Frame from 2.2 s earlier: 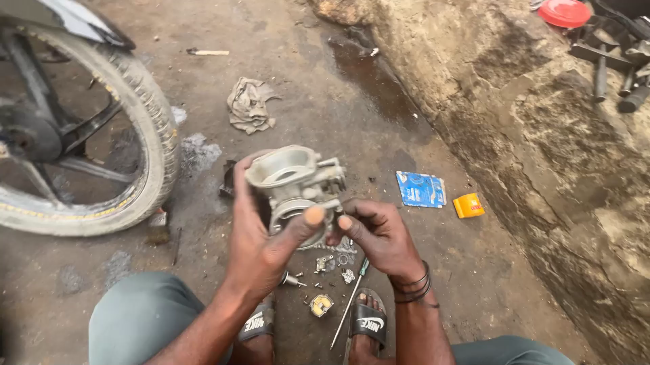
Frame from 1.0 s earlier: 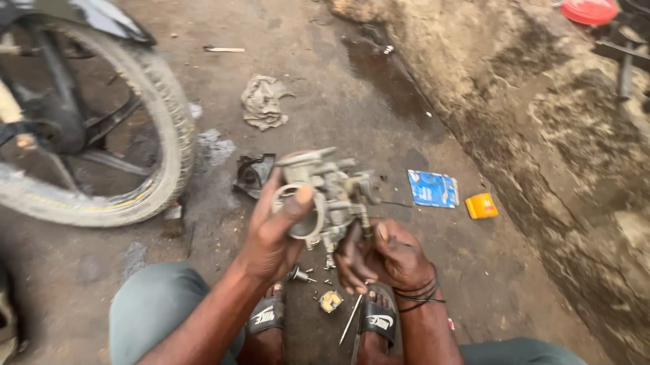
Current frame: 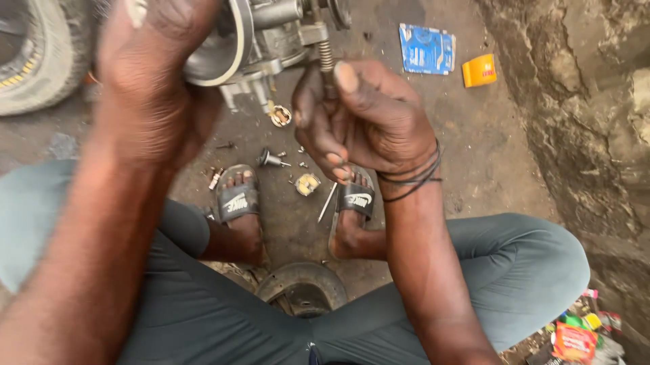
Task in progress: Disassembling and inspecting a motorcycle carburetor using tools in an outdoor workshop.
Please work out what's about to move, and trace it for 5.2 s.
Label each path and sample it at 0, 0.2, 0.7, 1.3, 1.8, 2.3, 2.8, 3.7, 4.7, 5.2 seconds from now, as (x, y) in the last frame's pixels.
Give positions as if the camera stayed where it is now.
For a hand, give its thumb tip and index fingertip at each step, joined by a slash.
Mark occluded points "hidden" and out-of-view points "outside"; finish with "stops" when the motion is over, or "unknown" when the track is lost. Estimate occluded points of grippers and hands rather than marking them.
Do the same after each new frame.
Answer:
silver carburetor body: (259, 41) (242, 48) (227, 13) (219, 50) (256, 53) (263, 45) (284, 73) (325, 163) (300, 213) (306, 217)
idle screw with spring: (326, 61) (311, 55) (302, 57) (339, 118) stops
green screwdriver handle: (355, 150) (355, 150) (355, 150) (355, 150) (351, 134) (353, 127) outside hidden (364, 97) (309, 142)
long metal screwdriver shaft: (327, 203) (327, 203) (327, 203) (327, 203) (327, 191) (331, 187) hidden hidden (541, 50) (372, 151)
left hand: outside (194, 36)/(212, 21) outside (202, 9)/outside (236, 31)/outside (230, 4)/outside (245, 16)/outside (332, 131)/(320, 119) (330, 218)/(328, 216) (415, 142)/(409, 130)
right hand: (356, 63)/(312, 117) (335, 75)/(314, 125) (319, 69)/(296, 106) (342, 140)/(349, 145) (340, 162)/(357, 157) (344, 151)/(353, 154) outside (442, 90)/(453, 75) (435, 119)/(419, 115) (440, 117)/(427, 109)

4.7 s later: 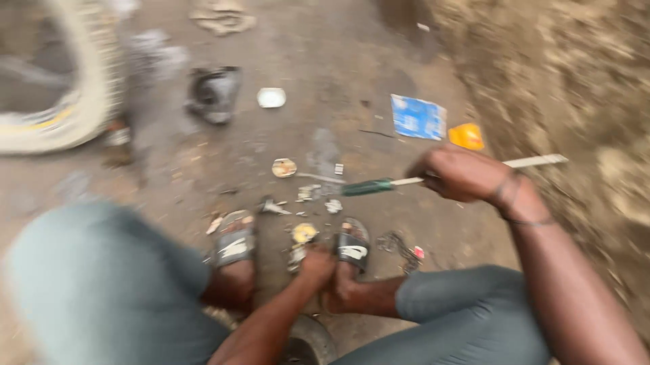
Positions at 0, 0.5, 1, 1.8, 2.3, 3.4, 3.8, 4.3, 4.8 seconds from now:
green screwdriver handle: (366, 188) (361, 171) (357, 203) (382, 221) (373, 210) (373, 193) (380, 191) (343, 182) (312, 175)
long metal screwdriver shaft: (479, 170) (356, 230) (403, 223) (418, 110) (337, 93) (389, 104) (332, 94) (305, 114) (281, 133)
left hand: (328, 267)/(326, 264) (408, 199)/(403, 189) (421, 195)/(427, 174) (392, 137)/(404, 125) (301, 93)/(324, 91) (368, 121)/(386, 135) (375, 123)/(378, 129) unknown
right hand: (425, 182)/(412, 178) (430, 179)/(419, 172) (443, 181)/(441, 160) (374, 212)/(379, 205) (351, 212)/(353, 216) (362, 226)/(370, 186) (573, 216)/(574, 207) (381, 342)/(371, 335) (401, 296)/(402, 289)

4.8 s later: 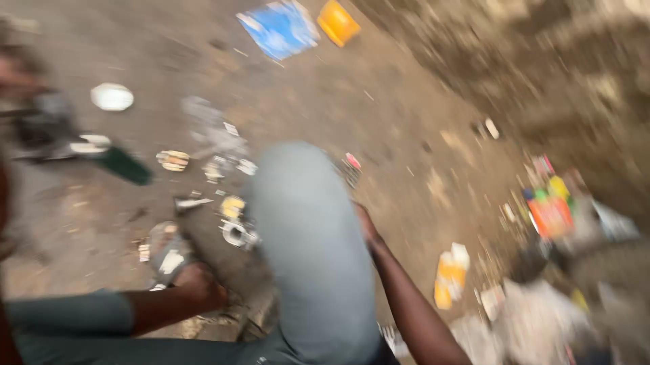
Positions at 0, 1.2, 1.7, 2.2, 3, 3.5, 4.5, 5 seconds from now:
green screwdriver handle: (120, 162) (195, 135) (247, 112) (244, 161) (256, 144) (247, 161) (232, 167) (236, 168)
long metal screwdriver shaft: (46, 132) (110, 56) (97, 43) (80, 27) (138, 8) (147, 60) (142, 61) (147, 74)
left hand: outside/(39, 54) outside outside outside outside outside outside outside
right hand: (346, 208)/(346, 202) (139, 99)/(148, 103) (148, 49)/(165, 72) (150, 114)/(163, 143) (178, 93)/(186, 120) (177, 125)/(190, 150) (167, 136)/(183, 157) (167, 140)/(186, 159)

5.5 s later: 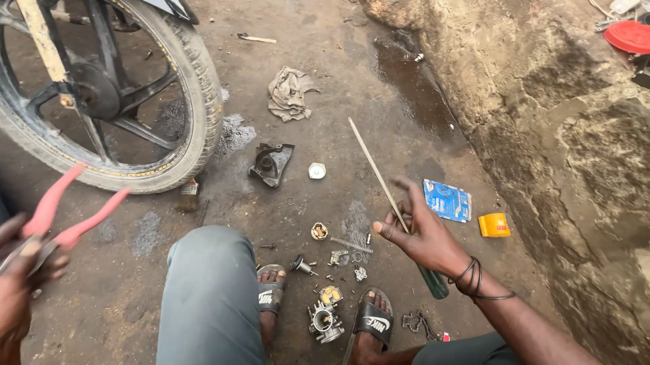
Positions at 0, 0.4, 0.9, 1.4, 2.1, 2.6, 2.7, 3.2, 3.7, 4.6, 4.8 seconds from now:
long metal screwdriver shaft: (381, 182) (402, 141) (385, 151) (346, 153) (334, 129) (369, 158) (369, 159) (333, 152) (381, 178) (381, 171) (384, 187)
red-handled pliers: (187, 248) (342, 212) (405, 202) (386, 209) (402, 224) (386, 266) (485, 274) (345, 305) (349, 281) (510, 323) (333, 305)
right hand: (377, 228)/(389, 184) (363, 263)/(395, 166) (379, 233)/(389, 218) (368, 248)/(368, 241) (391, 244)/(381, 228) (388, 280)/(379, 264) (444, 283)/(429, 263) (343, 314)/(337, 288) (341, 303)/(334, 276) (396, 294)/(386, 276) (335, 303)/(330, 305)

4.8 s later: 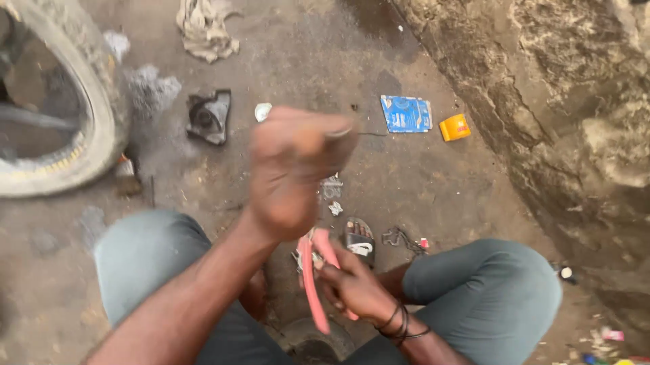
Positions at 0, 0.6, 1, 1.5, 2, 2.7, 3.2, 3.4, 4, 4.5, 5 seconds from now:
green screwdriver handle: hidden hidden hidden hidden hidden (267, 198) (263, 228) (262, 235) (268, 233) (273, 231) (284, 229)
long metal screwdriver shaft: (335, 136) (261, 97) (361, 133) (344, 145) (373, 138) (358, 179) (357, 190) (357, 181) (342, 142) (350, 172) (341, 139)
red-handled pliers: (318, 262) (314, 246) (289, 293) (322, 266) (318, 267) (291, 286) hidden hidden hidden hidden (341, 265)
left hand: (288, 121)/(305, 178) (238, 100)/(284, 132) (354, 135)/(357, 155) (359, 140)/(368, 141) (373, 156)/(382, 154) (405, 177)/(400, 165) (407, 175)/(398, 168) (397, 167)/(389, 161) (355, 132)/(345, 149) (378, 145)/(361, 155) (371, 128)/(360, 133)
right hand: (320, 260)/(315, 262) (336, 260)/(325, 219) (341, 260)/(325, 233) (357, 257)/(338, 231) (321, 264)/(316, 239) (314, 260)/(331, 233) (315, 269)/(332, 221) (320, 271)/(335, 215) (341, 259)/(326, 231) (338, 242)/(334, 226) (340, 247)/(331, 228)

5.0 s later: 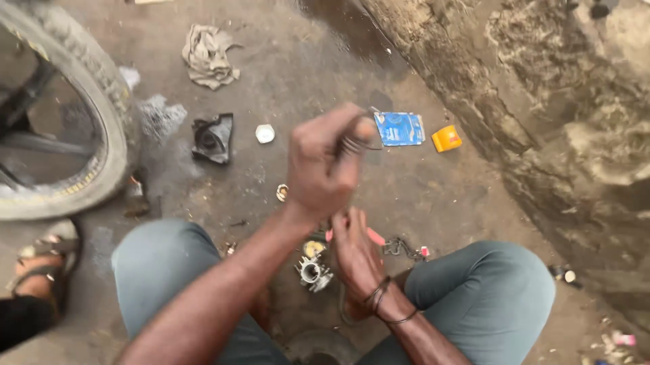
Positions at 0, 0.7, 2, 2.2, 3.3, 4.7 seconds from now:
green screwdriver handle: (298, 222) (312, 219) (334, 209) (340, 153) hidden (462, 138)
long metal screwdriver shaft: (350, 137) (262, 101) (291, 117) (276, 117) (223, 146) (275, 221)
red-handled pliers: (361, 231) (375, 227) (407, 256) stops
left hand: (378, 126)/(368, 132) (285, 78)/(296, 98) (298, 115)/(304, 100) (300, 120)/(306, 100) (290, 157)/(319, 135) (348, 186)/(351, 126)
right hand: (346, 249)/(337, 230) (369, 229)/(373, 208) (323, 203)/(330, 202) (333, 166)/(331, 166) (365, 152)/(360, 133) (412, 146)/(435, 109)

